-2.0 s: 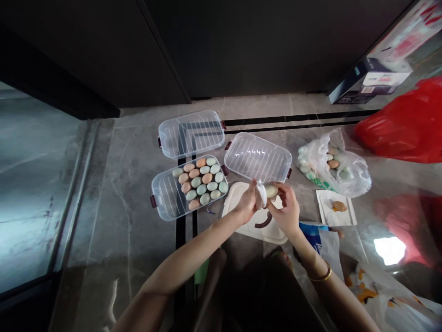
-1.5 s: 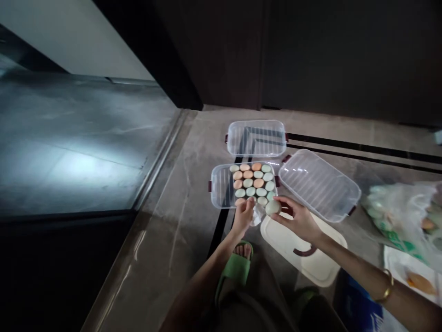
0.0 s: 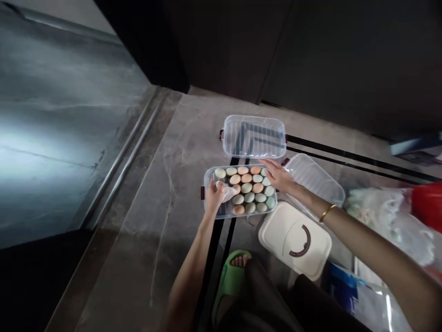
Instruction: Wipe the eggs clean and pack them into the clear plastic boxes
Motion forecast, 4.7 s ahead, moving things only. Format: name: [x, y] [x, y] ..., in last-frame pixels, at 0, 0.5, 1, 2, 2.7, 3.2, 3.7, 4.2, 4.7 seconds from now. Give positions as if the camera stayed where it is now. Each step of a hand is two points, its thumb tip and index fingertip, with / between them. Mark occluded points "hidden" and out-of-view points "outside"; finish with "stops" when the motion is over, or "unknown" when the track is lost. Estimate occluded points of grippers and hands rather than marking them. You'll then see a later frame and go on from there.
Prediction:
pale green egg: hidden hidden hidden [405, 226] hidden hidden [290, 214] [222, 181] hidden
crumpled white tissue: [227, 192] [378, 226] [390, 225] [409, 223] [372, 256] [356, 256] [279, 216] hidden hidden
left hand: [222, 182]/[220, 184] [382, 232]/[387, 227] [379, 227]/[379, 227] [415, 228]/[409, 223] [378, 232]/[375, 247] [369, 238]/[362, 244] [275, 203]/[283, 203] [209, 189]/[210, 179] [215, 182]/[215, 172]
right hand: [264, 171]/[255, 160] [402, 223]/[392, 215] [386, 224]/[384, 221] [399, 228]/[397, 225] [383, 265]/[353, 247] [362, 243]/[341, 235] [295, 223]/[291, 214] [225, 185]/[221, 178] [226, 183]/[220, 180]

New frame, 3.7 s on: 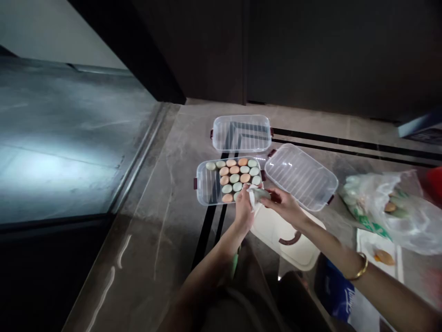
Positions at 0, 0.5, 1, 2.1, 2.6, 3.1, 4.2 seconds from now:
pale green egg: [261, 194] [211, 173] hidden [214, 173] stops
crumpled white tissue: [252, 196] hidden hidden hidden hidden hidden [306, 207]
left hand: [247, 184]/[258, 186] [199, 180]/[201, 172] [205, 174]/[206, 166] [298, 199]/[290, 201] [361, 195]/[372, 197] [346, 192]/[350, 187] [306, 198]/[309, 197]
right hand: [259, 198]/[261, 194] [213, 176]/[210, 170] [214, 174]/[210, 173] [375, 197]/[373, 188] unknown

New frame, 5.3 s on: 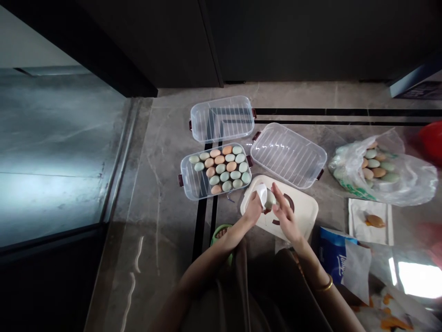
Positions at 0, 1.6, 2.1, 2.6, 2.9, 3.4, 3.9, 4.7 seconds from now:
pale green egg: [269, 199] [284, 204] [279, 200] [283, 198] [279, 195] [285, 201] [287, 198] [281, 196]
crumpled white tissue: [262, 194] [290, 197] [284, 191] [291, 194] [287, 200] [292, 205] [293, 193] [289, 196]
left hand: [263, 187]/[271, 191] [286, 213]/[291, 195] [282, 209]/[286, 193] [285, 204]/[287, 185] [280, 201]/[282, 187] [288, 209]/[290, 192] [288, 211]/[291, 199] [289, 207]/[283, 187]
right hand: [273, 203]/[272, 184] [291, 194]/[283, 193] [286, 192]/[284, 190] [289, 193]/[285, 185] [288, 193]/[281, 190] [294, 194]/[287, 200] [297, 194]/[285, 189] [293, 194]/[284, 190]

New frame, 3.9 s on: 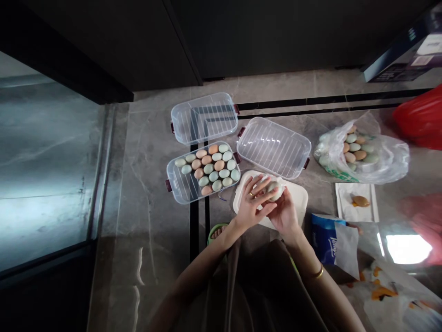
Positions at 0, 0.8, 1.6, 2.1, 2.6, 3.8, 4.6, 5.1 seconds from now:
pale green egg: [274, 191] [268, 189] [270, 190] [271, 189] [268, 191] hidden hidden [188, 176]
crumpled white tissue: [279, 184] [276, 189] [279, 192] [281, 190] [274, 194] [248, 202] stops
left hand: [275, 203]/[278, 191] [276, 199]/[269, 180] [278, 201]/[274, 185] [272, 197]/[270, 181] [272, 198]/[270, 179] unknown
right hand: [283, 185]/[271, 182] [279, 186]/[271, 183] [282, 186]/[272, 185] [283, 185]/[278, 184] [277, 187]/[268, 188] [251, 199]/[251, 198] [249, 200]/[249, 202] [250, 201]/[249, 202]

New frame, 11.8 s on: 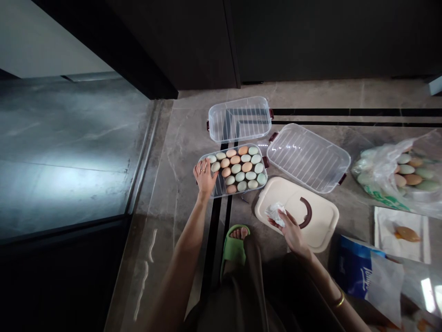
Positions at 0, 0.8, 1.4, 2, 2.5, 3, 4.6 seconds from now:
crumpled white tissue: [276, 213] [274, 213] [275, 212] [362, 204] [429, 228] [437, 228] [354, 226]
left hand: [219, 170]/[211, 159] [215, 170]/[211, 161] [216, 172]/[212, 163] [356, 202]/[366, 198] [412, 188]/[411, 193] unknown
right hand: [279, 210]/[274, 209] [278, 210]/[273, 209] [279, 210]/[274, 208] [372, 200]/[363, 196] outside/[437, 226] outside [356, 212]/[350, 211]

